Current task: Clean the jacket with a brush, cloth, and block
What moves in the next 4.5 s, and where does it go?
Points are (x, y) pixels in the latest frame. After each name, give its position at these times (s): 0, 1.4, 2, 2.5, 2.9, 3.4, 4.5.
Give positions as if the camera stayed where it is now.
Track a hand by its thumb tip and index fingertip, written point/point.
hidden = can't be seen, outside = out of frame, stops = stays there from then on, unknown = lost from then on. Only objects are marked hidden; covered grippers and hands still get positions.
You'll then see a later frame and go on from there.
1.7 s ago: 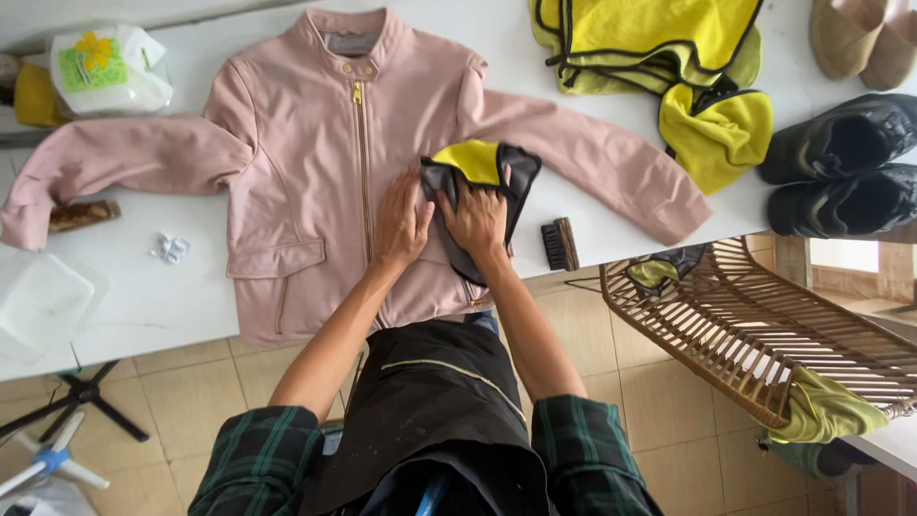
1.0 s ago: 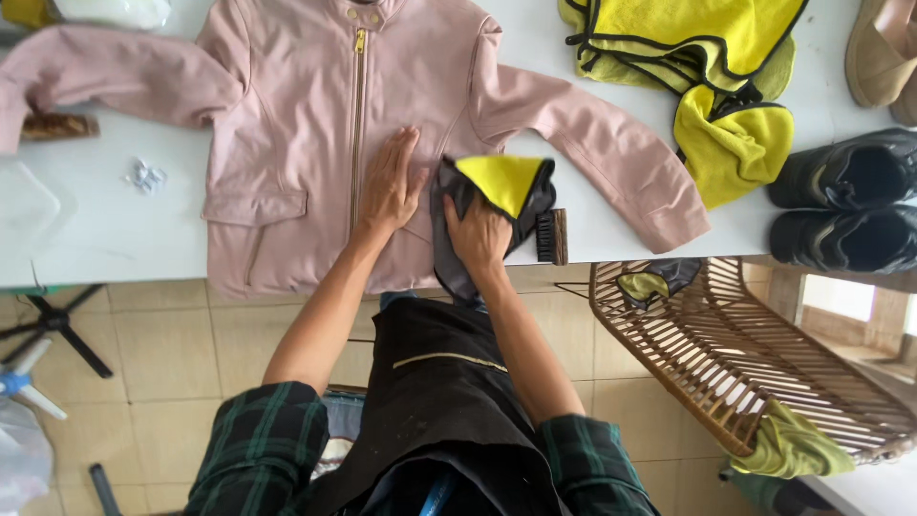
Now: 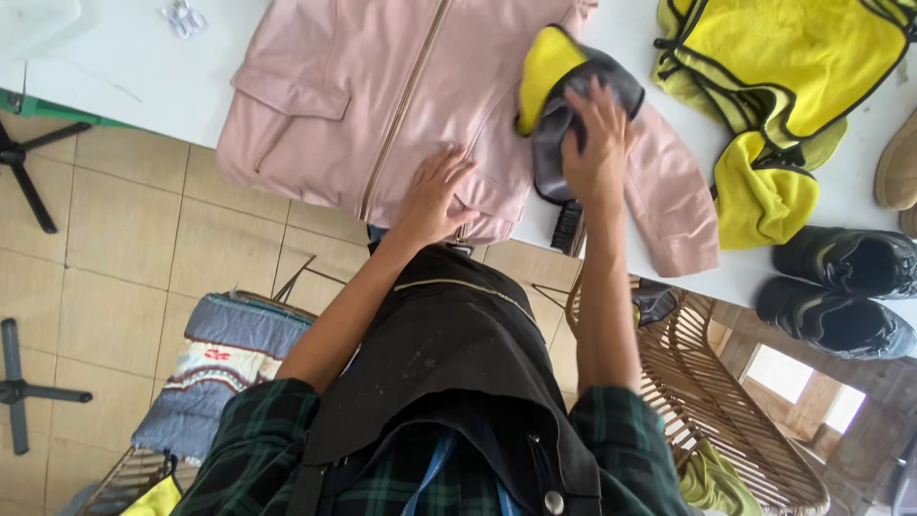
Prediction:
grey and yellow microfiber cloth: (570, 107) (489, 147) (466, 128) (466, 128) (466, 128) (466, 128) (442, 51)
wooden brush with black bristles: (569, 229) hidden outside outside outside outside (515, 193)
left hand: (477, 212)/(476, 162) (303, 150)/(294, 131) (37, 50)/(66, 47) (59, 64)/(67, 53) (68, 59)/(78, 46) (184, 127)/(189, 138) (414, 75)/(410, 31)
right hand: (575, 138)/(567, 92) (476, 85)/(473, 101) outside outside (13, 25)/outside outside (515, 194)/(528, 178)

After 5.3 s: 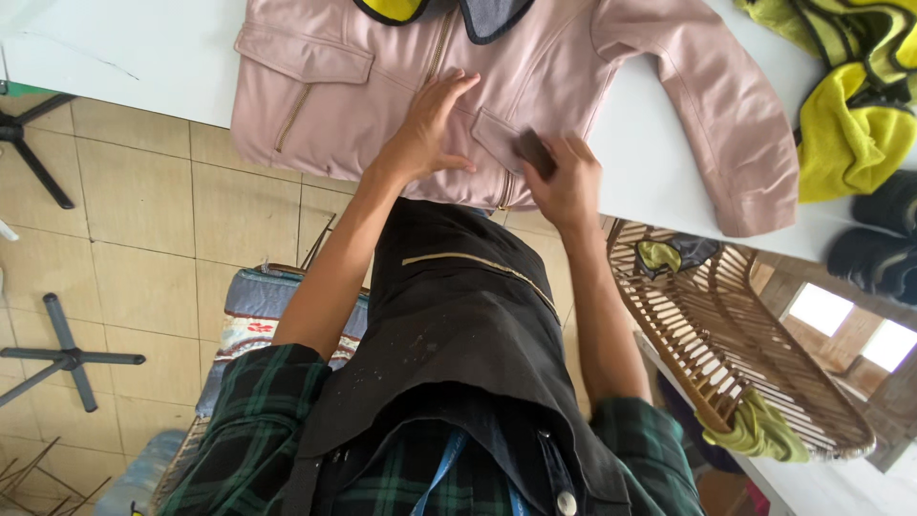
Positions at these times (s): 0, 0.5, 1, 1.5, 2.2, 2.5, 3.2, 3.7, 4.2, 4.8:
wooden brush with black bristles: (534, 153) (496, 127) (519, 130) (530, 159) (574, 183) (517, 153) (479, 127) (526, 141) (561, 156) (581, 167)
right hand: (525, 163)/(538, 137) (482, 135)/(499, 111) (515, 143)/(526, 114) (521, 168)/(528, 148) (566, 190)/(576, 166) (517, 162)/(520, 140) (461, 133)/(483, 113) (515, 152)/(537, 130) (550, 162)/(571, 156) (571, 176)/(588, 166)

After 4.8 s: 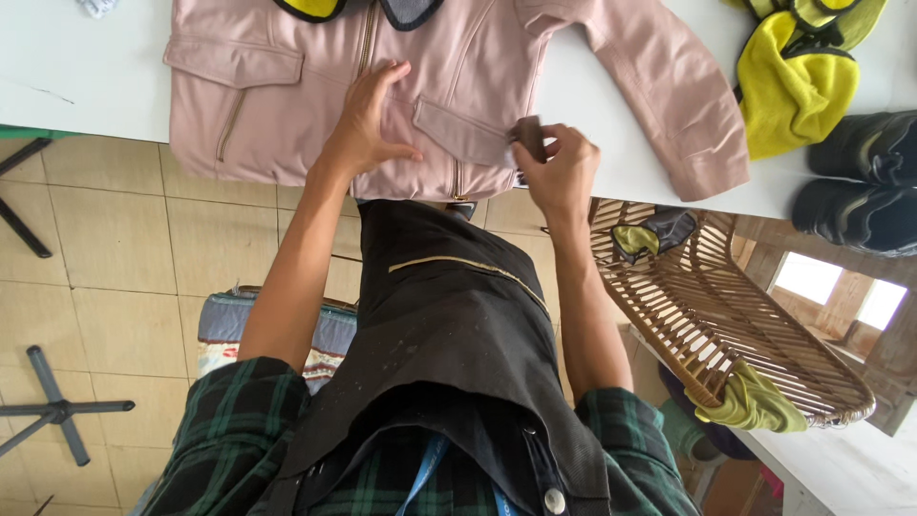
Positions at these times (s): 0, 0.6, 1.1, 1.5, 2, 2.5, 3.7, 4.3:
grey and yellow microfiber cloth: (365, 9) (365, 9) (365, 9) (365, 9) (365, 9) outside (524, 169) (535, 165)
wooden brush with black bristles: (529, 140) (536, 162) (512, 136) (244, 118) (127, 89) stops
left hand: (427, 159)/(407, 67) (428, 157)/(407, 66) (414, 144)/(395, 78) (222, 133)/(190, 110) (178, 85)/(112, 48) (365, 77)/(360, 38) (392, 78)/(398, 53) (404, 84)/(407, 57)
right hand: (518, 149)/(533, 137) (526, 158)/(546, 150) (504, 126)/(524, 116) (235, 127)/(236, 80) outside outside/(567, 30) (474, 175)/(491, 136) (465, 176)/(492, 137)

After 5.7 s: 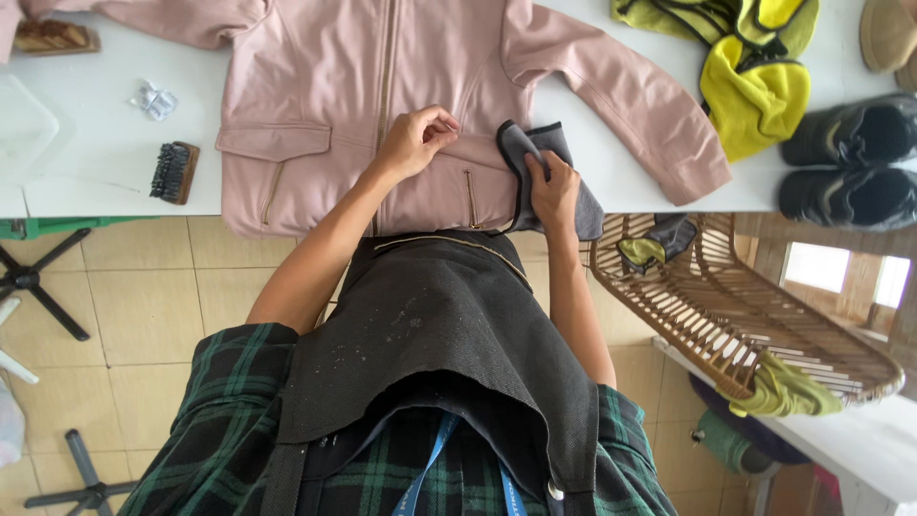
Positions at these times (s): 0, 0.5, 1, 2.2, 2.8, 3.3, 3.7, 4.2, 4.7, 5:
grey and yellow microfiber cloth: (550, 179) (551, 141) (566, 136) stops
wooden brush with black bristles: (175, 172) (175, 172) (175, 172) (3, 153) outside outside outside outside (28, 77) (315, 102)
left hand: (458, 136)/(458, 126) (428, 143)/(427, 130) (207, 198)/(150, 195) (85, 172)/(82, 161) (127, 172)/(111, 156) (118, 174)/(93, 155) (109, 176)/(86, 163) (112, 176)/(88, 151) (149, 217)/(153, 221) (249, 217)/(246, 218)
right hand: (526, 152)/(526, 161) (555, 107)/(580, 74) (227, 184)/(173, 140) (28, 160)/outside outside (6, 152)/outside (9, 157)/outside outside (13, 62)/(33, 59) (326, 92)/(320, 93)

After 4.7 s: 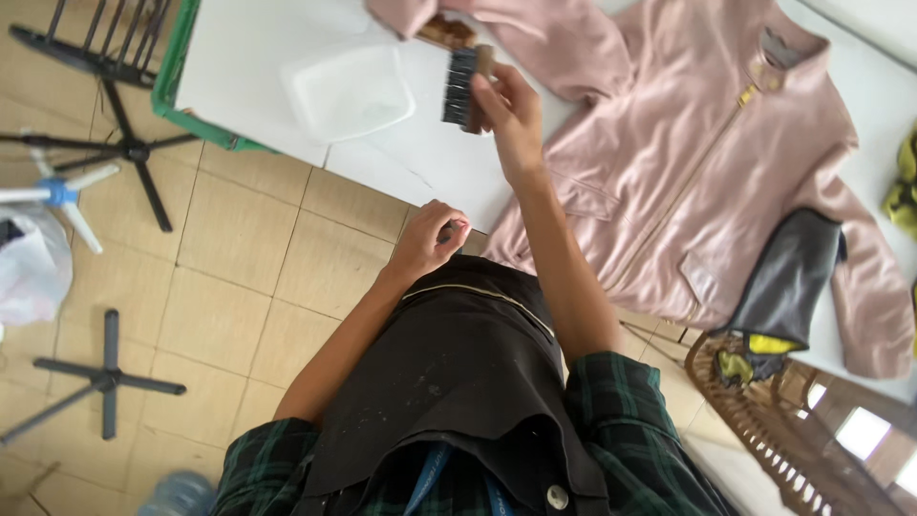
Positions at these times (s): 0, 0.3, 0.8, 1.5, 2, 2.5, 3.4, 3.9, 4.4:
wooden brush with black bristles: (467, 87) (652, 187) (780, 317) (765, 309) (697, 291) (722, 318) (741, 270) (773, 296) (781, 298)
pink leather jacket: (681, 186) (681, 186) (663, 197) (661, 191) (667, 195) (663, 192) (664, 182) (667, 174) (653, 172)
left hand: (468, 226)/(464, 229) (543, 257)/(535, 254) (683, 292)/(709, 278) (724, 244)/(717, 245) (729, 238)/(746, 223) (683, 292)/(712, 277) (727, 251)/(725, 251) (737, 268)/(739, 261) (726, 259)/(737, 250)
right hand: (476, 77)/(473, 72) (669, 185)/(657, 181) (796, 324)/(788, 317) (778, 311)/(767, 305) (705, 288)/(708, 281) (735, 316)/(732, 304) (731, 269)/(737, 257) (765, 307)/(774, 287) (768, 299)/(780, 285)

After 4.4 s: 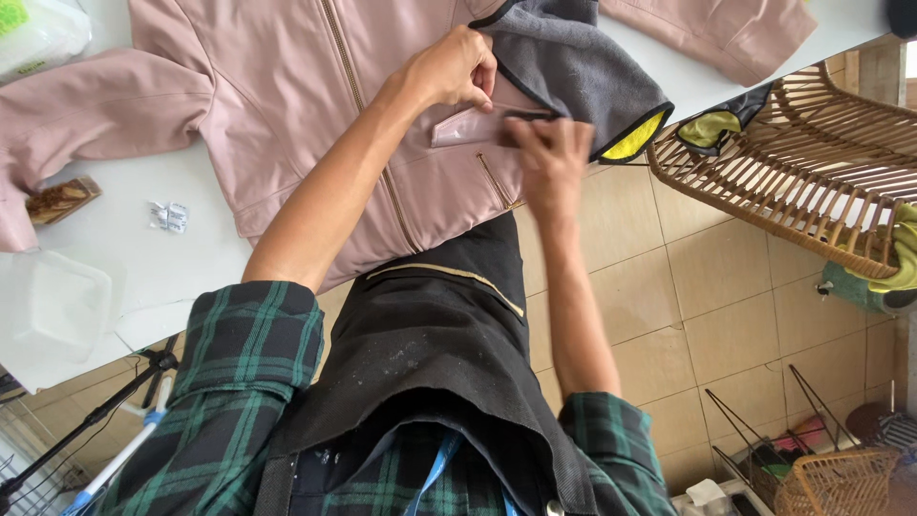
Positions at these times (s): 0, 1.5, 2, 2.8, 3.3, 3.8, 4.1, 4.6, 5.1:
wooden brush with black bristles: (527, 130) (444, 141) (491, 135) (493, 137) (502, 138) (529, 121) (511, 120) (459, 129) (513, 119)
left hand: (491, 113)/(488, 98) (489, 105)/(489, 92) (493, 114)/(493, 95) (496, 111)/(494, 104) (493, 107)/(491, 102) (492, 104)/(491, 101) (490, 100)/(490, 101) (489, 101)/(489, 100) (480, 95)/(489, 101)
right hand: (524, 138)/(512, 121) (438, 149)/(422, 130) (497, 146)/(476, 116) (491, 142)/(480, 124) (495, 138)/(483, 118) (533, 134)/(523, 99) (510, 117)/(498, 108) (456, 135)/(440, 123) (510, 126)/(497, 101)

